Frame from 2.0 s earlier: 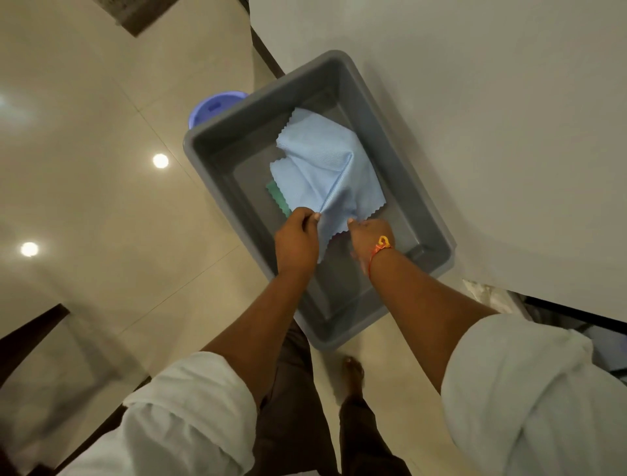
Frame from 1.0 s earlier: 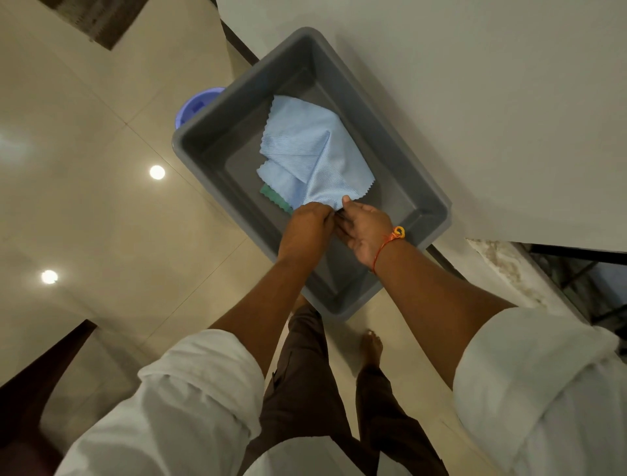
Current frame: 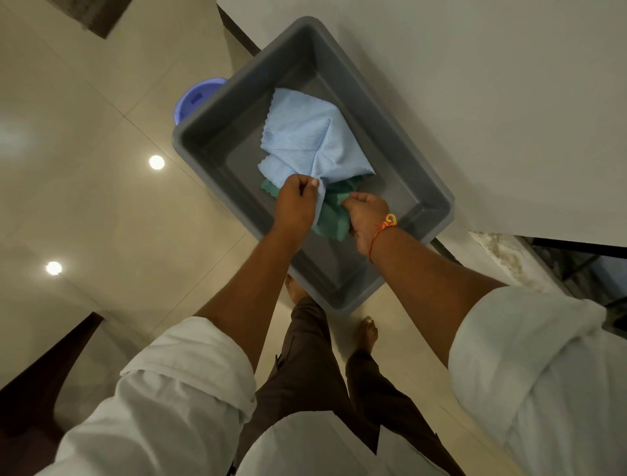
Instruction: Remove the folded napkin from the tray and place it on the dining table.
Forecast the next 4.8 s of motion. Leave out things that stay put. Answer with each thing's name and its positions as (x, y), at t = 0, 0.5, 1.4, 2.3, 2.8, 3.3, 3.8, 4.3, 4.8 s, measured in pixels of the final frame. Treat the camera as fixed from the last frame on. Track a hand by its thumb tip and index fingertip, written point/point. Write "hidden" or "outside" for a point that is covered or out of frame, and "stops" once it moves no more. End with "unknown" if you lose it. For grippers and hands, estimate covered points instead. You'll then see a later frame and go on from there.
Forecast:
light blue napkin: (312, 142) (315, 150) (366, 293) outside outside outside outside outside outside
teal napkin: (335, 208) (344, 211) (387, 228) hidden hidden hidden hidden hidden hidden
left hand: (311, 178)/(315, 187) (348, 198)/(345, 195) (267, 326)/(285, 315) outside outside outside outside unknown
right hand: (342, 204)/(343, 197) (352, 170)/(332, 184) (394, 294)/(358, 284) outside outside outside outside outside outside

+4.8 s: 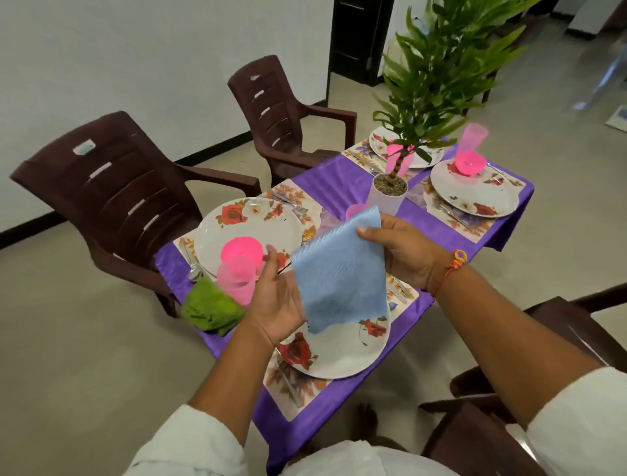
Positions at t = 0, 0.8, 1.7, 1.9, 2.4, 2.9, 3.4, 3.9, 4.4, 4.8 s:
light blue napkin: (341, 272) (387, 198) (426, 173) (414, 184) (436, 173) (429, 197) (425, 229) (416, 238) (409, 245) (412, 246)
left hand: (278, 247)/(326, 255) (324, 222)/(314, 212) (368, 199)/(356, 193) (355, 201)/(349, 196) (362, 206)/(365, 192) (363, 209)/(373, 197) (385, 238)/(377, 234) (400, 260)/(386, 250) (399, 271)/(389, 256) (402, 273)/(389, 257)
right hand: (359, 231)/(349, 227) (370, 200)/(369, 193) (381, 154)/(372, 162) (387, 178)/(366, 187) (401, 189)/(408, 175) (403, 209)/(393, 204) (412, 255)/(401, 237) (406, 259)/(395, 243) (410, 266)/(393, 246) (409, 269)/(395, 246)

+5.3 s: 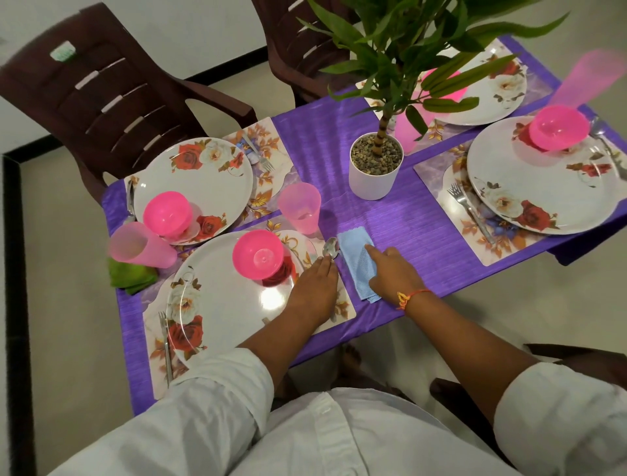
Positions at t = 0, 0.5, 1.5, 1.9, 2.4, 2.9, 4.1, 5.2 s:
left hand: (335, 300)/(335, 258) (335, 281)/(326, 260) (56, 381)/(21, 369) outside outside outside outside outside
right hand: (372, 275)/(369, 242) (362, 273)/(363, 240) (57, 378)/(73, 335) outside outside outside outside outside

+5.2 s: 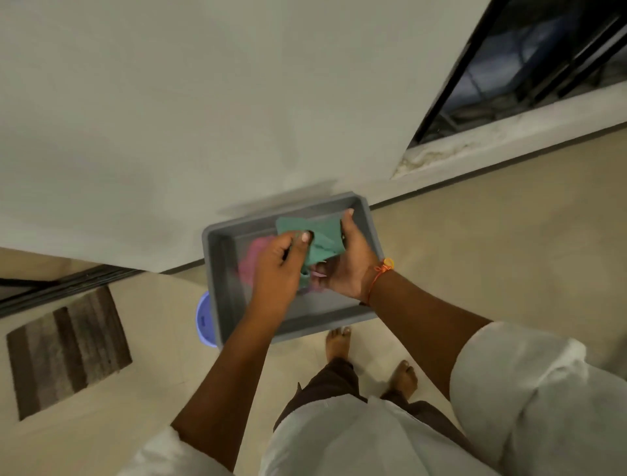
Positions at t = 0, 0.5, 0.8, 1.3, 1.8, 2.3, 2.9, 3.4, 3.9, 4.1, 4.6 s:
teal napkin: (313, 240) (492, 269) outside outside outside outside outside outside hidden hidden hidden
left hand: (314, 240)/(322, 249) (457, 254)/(452, 265) outside/(619, 308) outside outside outside unknown
right hand: (349, 210)/(306, 235) (585, 252)/(537, 247) outside outside unknown

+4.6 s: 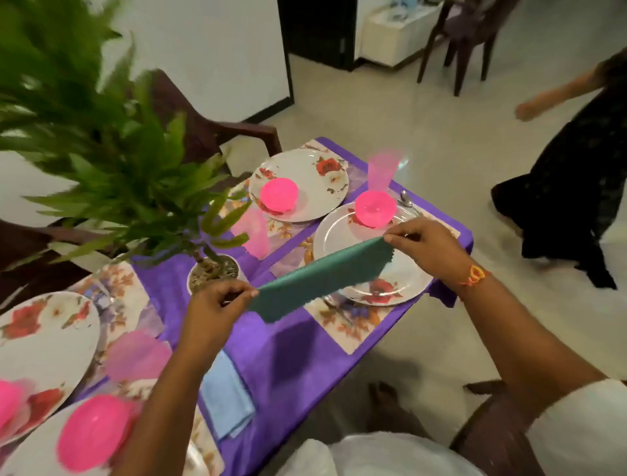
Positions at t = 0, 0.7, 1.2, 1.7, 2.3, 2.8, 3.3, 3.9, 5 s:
teal napkin: (321, 278) (386, 187) (442, 114) (488, 116) (462, 147) (456, 141) (445, 149) (467, 165) (446, 139)
left hand: (258, 291)/(263, 289) (327, 206)/(331, 211) (490, 161)/(476, 166) (434, 153)/(426, 160) (406, 182)/(389, 179) (400, 146)/(401, 158) (412, 177)/(391, 176) (422, 204)/(410, 195) (423, 181)/(409, 184)
right hand: (389, 235)/(383, 235) (416, 166)/(412, 173) (423, 113)/(407, 125) (432, 125)/(439, 118) (430, 160)/(420, 155) (427, 138)/(417, 148) (421, 154)/(406, 159) (444, 186)/(428, 181) (410, 147)/(406, 148)

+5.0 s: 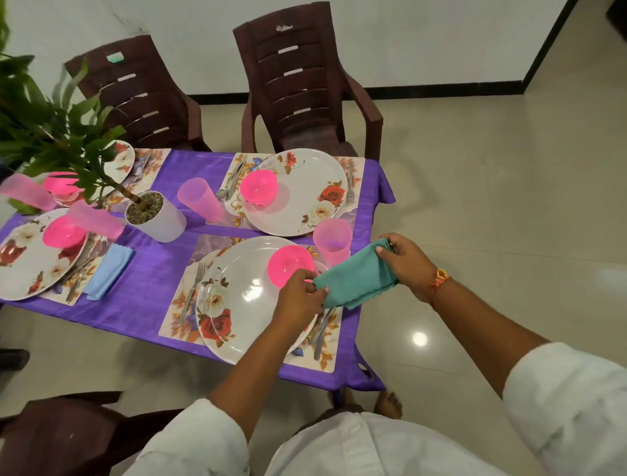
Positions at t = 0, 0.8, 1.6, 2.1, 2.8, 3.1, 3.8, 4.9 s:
teal napkin: (356, 276) (365, 239) (346, 234) (353, 222) (349, 232) (356, 232) (347, 277) hidden
translucent pink cup: (333, 240) (329, 231) (307, 227) (308, 229) (308, 229) (308, 229) (308, 229) hidden
left hand: (328, 289)/(318, 279) (344, 242)/(305, 220) (326, 237)/(285, 225) (362, 255)/(338, 244) (368, 266)/(343, 245) (353, 271)/(336, 261) (262, 471)/outside outside
right hand: (377, 247)/(371, 244) (355, 219)/(347, 222) (341, 221)/(341, 217) (343, 226)/(342, 216) (360, 242)/(349, 231) (358, 244)/(352, 234) (262, 452)/(246, 417) outside

